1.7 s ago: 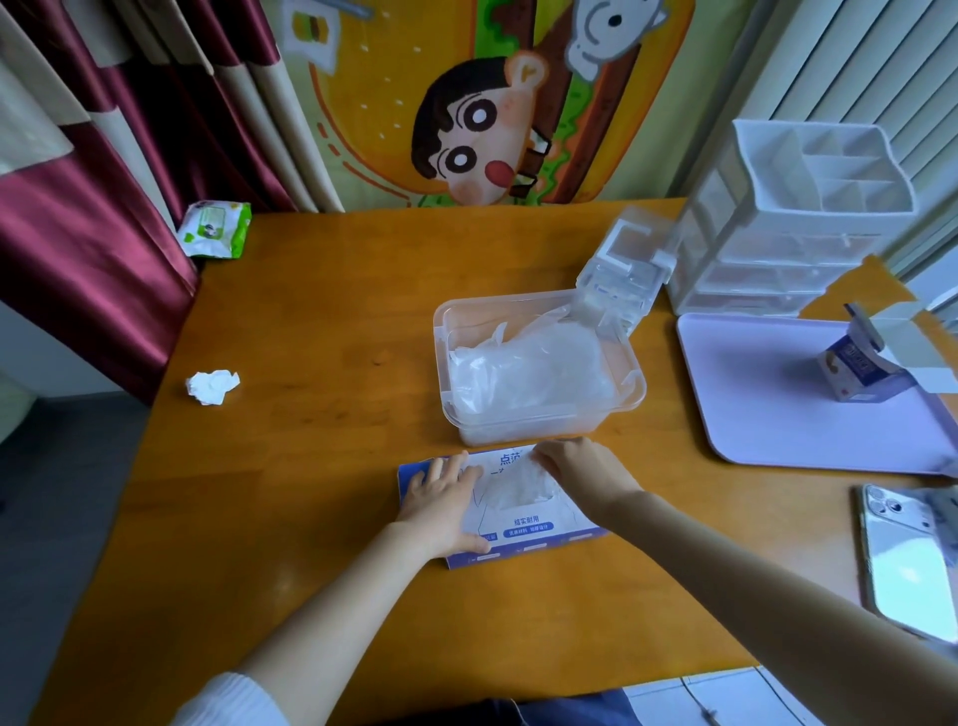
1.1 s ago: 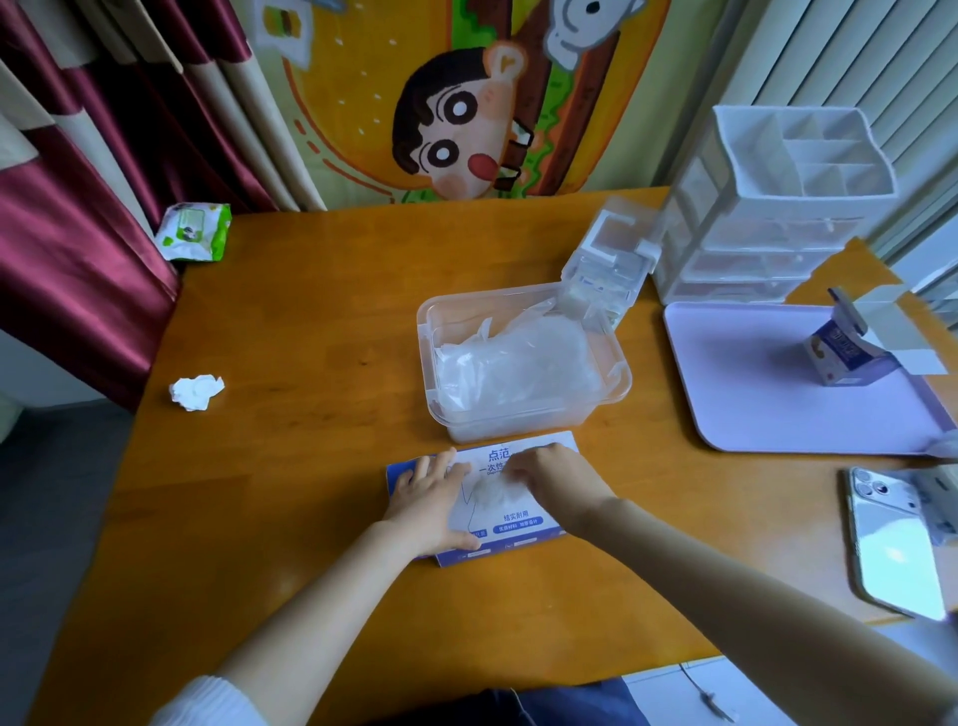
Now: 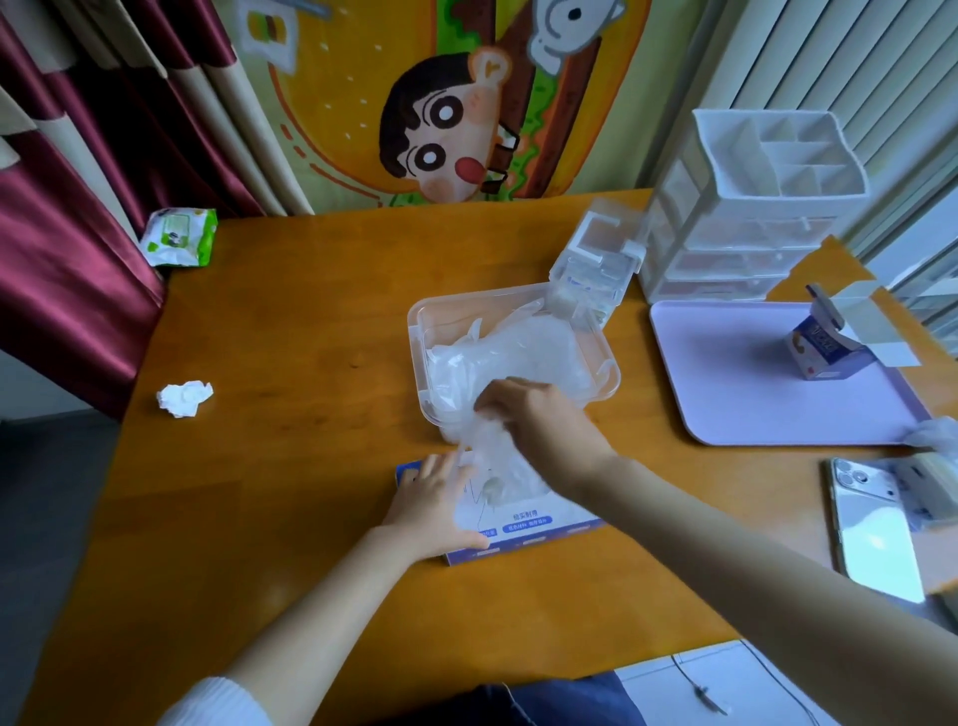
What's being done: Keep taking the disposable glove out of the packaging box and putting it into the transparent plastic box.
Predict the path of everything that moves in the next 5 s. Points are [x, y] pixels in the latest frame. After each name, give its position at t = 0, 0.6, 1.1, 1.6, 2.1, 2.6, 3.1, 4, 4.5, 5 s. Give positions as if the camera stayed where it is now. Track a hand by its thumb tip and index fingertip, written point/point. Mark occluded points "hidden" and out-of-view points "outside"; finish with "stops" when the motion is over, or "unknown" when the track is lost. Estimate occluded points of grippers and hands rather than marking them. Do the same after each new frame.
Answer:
transparent plastic box: [512, 359] [512, 359] [512, 359] [515, 365] [492, 398] stops
clear disposable glove: [494, 452] [509, 410] [486, 356] [519, 386] [520, 436] [509, 411] [495, 276] [485, 395] [485, 406] [500, 393]
left hand: [491, 529]/[474, 457] [537, 370]/[527, 325] [476, 312]/[479, 340] [477, 384]/[470, 381] [454, 438]/[446, 442] [501, 347]/[506, 362] [453, 262]/[461, 267] [451, 422]/[464, 392] [437, 447]/[455, 397] [495, 385]/[508, 359]
right hand: [515, 414]/[478, 405] [512, 354]/[494, 337] [493, 397]/[510, 317] [562, 346]/[558, 358] [557, 390]/[552, 408] [540, 391]/[528, 378] [561, 256]/[548, 257] [488, 421]/[478, 394] [516, 437]/[500, 379] [521, 390]/[509, 379]

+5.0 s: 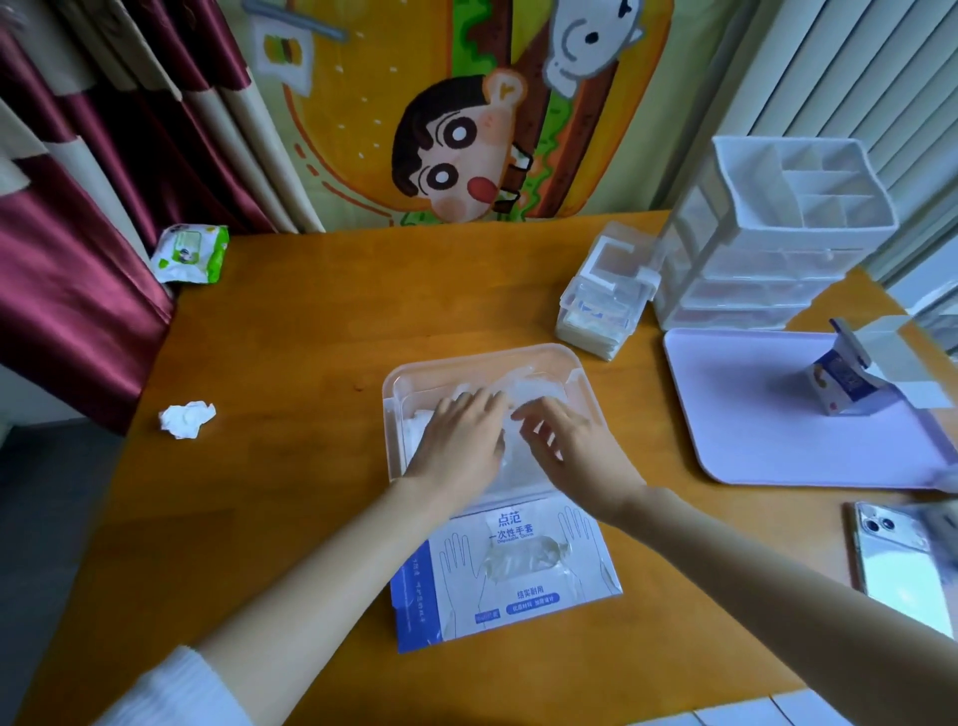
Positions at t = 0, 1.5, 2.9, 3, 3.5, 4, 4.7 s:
clear disposable glove: [506, 434] [478, 448] hidden hidden hidden hidden hidden
clear disposable glove: hidden [559, 485] [529, 441] [541, 437] [520, 311] [488, 414] [492, 438]
left hand: [501, 421]/[516, 393] [500, 607]/[498, 518] [472, 433]/[445, 365] [503, 448]/[493, 352] [461, 276]/[484, 225] [425, 463]/[483, 444] [465, 463]/[473, 426]
right hand: [528, 428]/[515, 416] [606, 383]/[592, 394] [563, 387]/[540, 404] [531, 388]/[527, 397] [565, 262]/[548, 257] [533, 420]/[491, 424] [494, 464]/[476, 422]

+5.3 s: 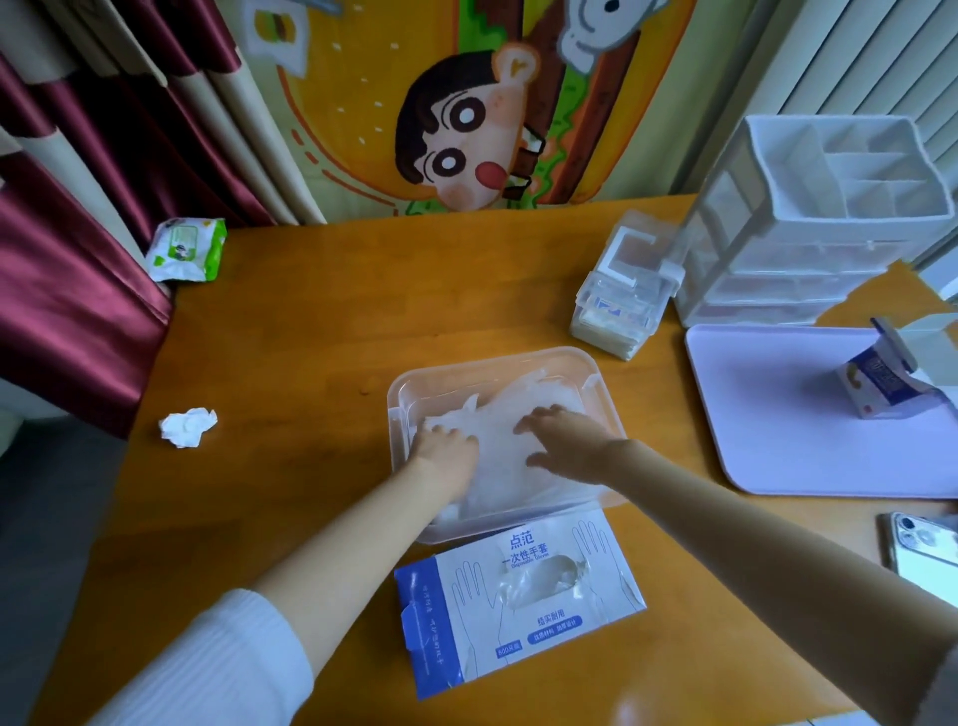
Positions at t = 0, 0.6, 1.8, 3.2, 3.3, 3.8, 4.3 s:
blue and white glove carton: [519, 597] [516, 593] [509, 580] [520, 596] stops
clear disposable glove: hidden [533, 583] [517, 569] [536, 495] [537, 482] [518, 459] [540, 465]
left hand: [462, 459]/[468, 437] [521, 596]/[530, 546] [509, 622]/[511, 530] [538, 421]/[510, 425] [514, 414]/[483, 434] [461, 393]/[457, 406] [518, 434]/[513, 375]
right hand: [525, 454]/[510, 418] [560, 577]/[531, 569] [525, 546]/[532, 539] [564, 408]/[575, 448] [575, 387]/[578, 424] [551, 392]/[545, 409] [502, 385]/[523, 423]

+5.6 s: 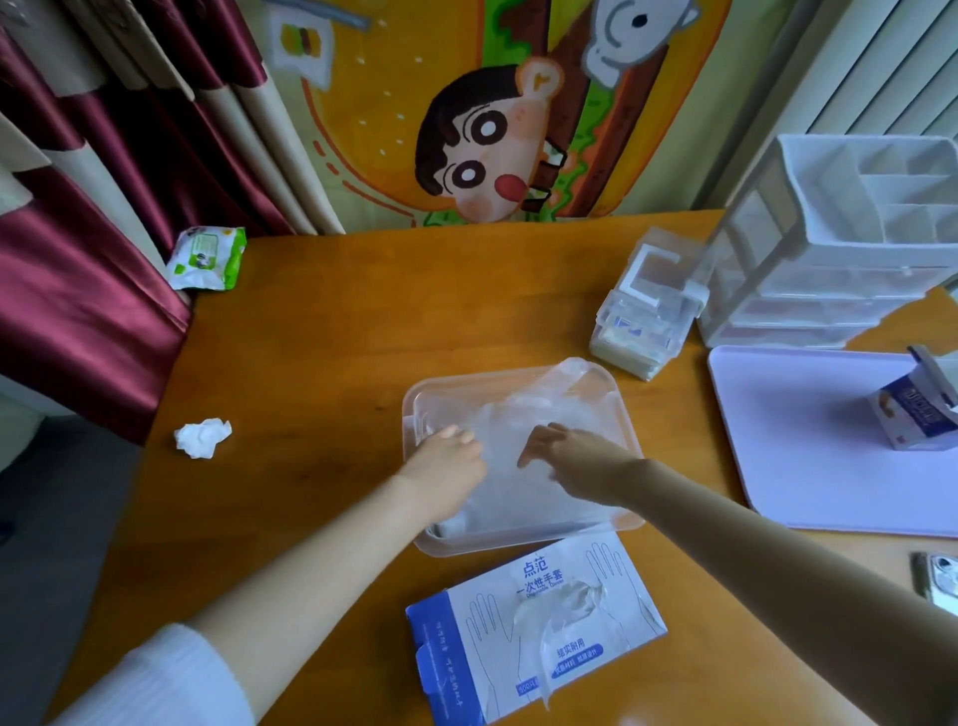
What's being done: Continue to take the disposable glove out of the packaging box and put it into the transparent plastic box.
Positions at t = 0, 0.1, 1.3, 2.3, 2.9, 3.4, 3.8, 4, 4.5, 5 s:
clear disposable glove: [554, 617] [554, 617] [554, 617] [543, 597] [587, 508] [613, 555] [577, 509] [547, 473] [532, 469] [534, 455]
left hand: [462, 465]/[475, 461] [456, 479]/[466, 473] [467, 498]/[479, 452] [516, 681]/[524, 554] [511, 659]/[520, 558] [571, 501]/[566, 380] [527, 480]/[536, 463] [506, 470]/[503, 427] [492, 407]/[499, 423] [500, 378]/[478, 395]
right hand: [546, 464]/[509, 452] [545, 489]/[508, 461] [538, 466]/[534, 427] [567, 565]/[562, 574] [650, 452]/[643, 484] [584, 479]/[612, 519] [578, 487]/[568, 481] [573, 497]/[588, 496] [588, 407]/[587, 379] [572, 356]/[563, 377]

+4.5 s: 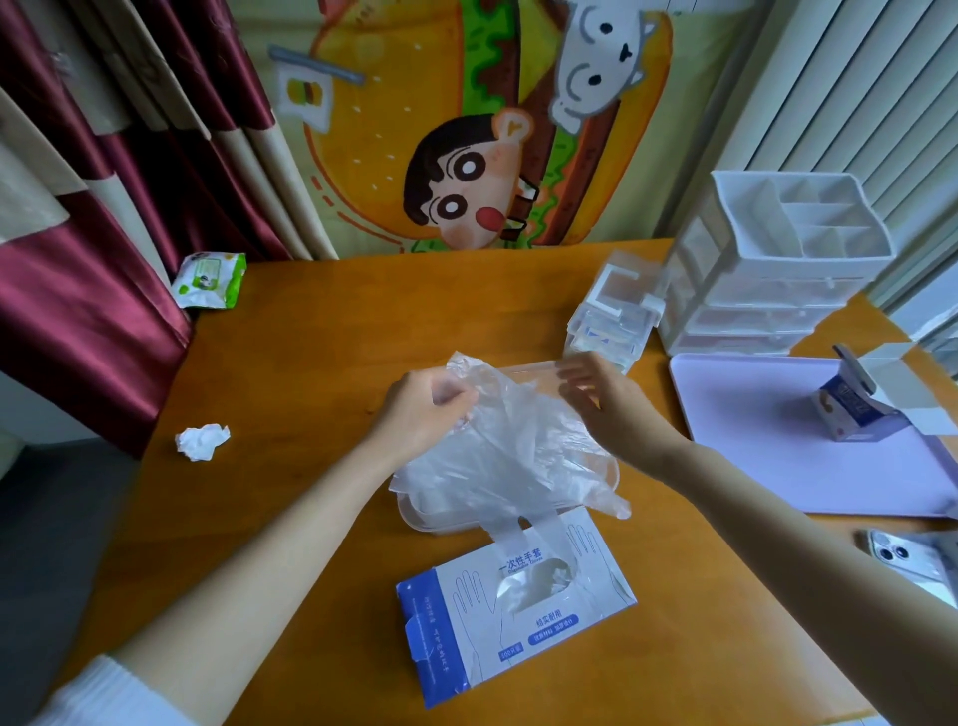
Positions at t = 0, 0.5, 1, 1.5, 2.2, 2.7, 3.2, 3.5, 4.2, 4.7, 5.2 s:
blue and white glove carton: [515, 603] [515, 603] [515, 603] [515, 603] [515, 603] [515, 603] [515, 603] [513, 597] [512, 576] [505, 577] [514, 584]
clear disposable glove: [509, 446] [509, 432] [512, 356] [504, 440] [492, 456] [495, 453] [498, 447] [498, 447] [498, 447] [498, 447] hidden
clear disposable glove: hidden hidden hidden hidden hidden hidden [520, 595] [518, 591] [513, 567] [521, 566] [560, 482]
left hand: [473, 393]/[479, 403] [479, 366]/[460, 382] [434, 408]/[435, 407] [430, 445]/[443, 447] [449, 496]/[468, 439] [453, 476]/[464, 444] [527, 531]/[541, 517] [506, 624]/[502, 550] [500, 623]/[505, 529] stops
right hand: [554, 388]/[555, 368] [539, 345]/[532, 362] [506, 407]/[489, 404] [476, 486]/[462, 465] [516, 479]/[501, 418] [519, 447]/[507, 418] [564, 581]/[534, 584] [546, 569]/[511, 557] [522, 556]/[513, 554] [531, 535]/[532, 529] [626, 424]/[617, 446]

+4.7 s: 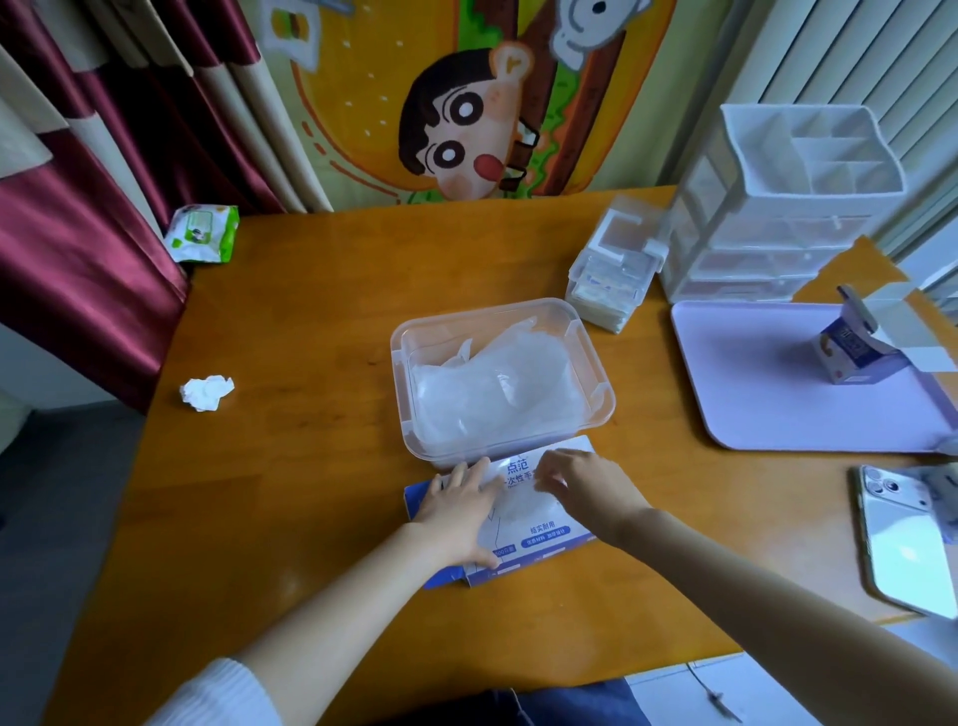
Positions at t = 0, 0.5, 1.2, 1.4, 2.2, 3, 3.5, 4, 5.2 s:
blue and white glove carton: [509, 513] [518, 520] [519, 531] [519, 531] [519, 531] [519, 531] [519, 531] [519, 531] [518, 520]
clear disposable glove: [524, 501] [563, 416] [605, 443] [564, 404] [520, 281] [495, 375] [493, 399] [496, 385] [496, 390]
clear disposable glove: hidden hidden [542, 511] [542, 511] [542, 511] [542, 511] [542, 511] [542, 511] [546, 477]
left hand: [504, 556]/[508, 472] [503, 559]/[508, 470] [549, 397]/[558, 345] [518, 356]/[521, 354] [504, 245]/[497, 250] [443, 390]/[457, 393] [452, 437]/[470, 388] [477, 397]/[479, 375] [506, 554]/[506, 469]
right hand: [534, 471]/[535, 467] [628, 358]/[619, 378] [552, 369]/[551, 395] [557, 341]/[565, 319] [550, 252]/[557, 242] [487, 397]/[486, 397] [516, 430]/[501, 365] [512, 377]/[505, 344] [589, 409]/[581, 426]

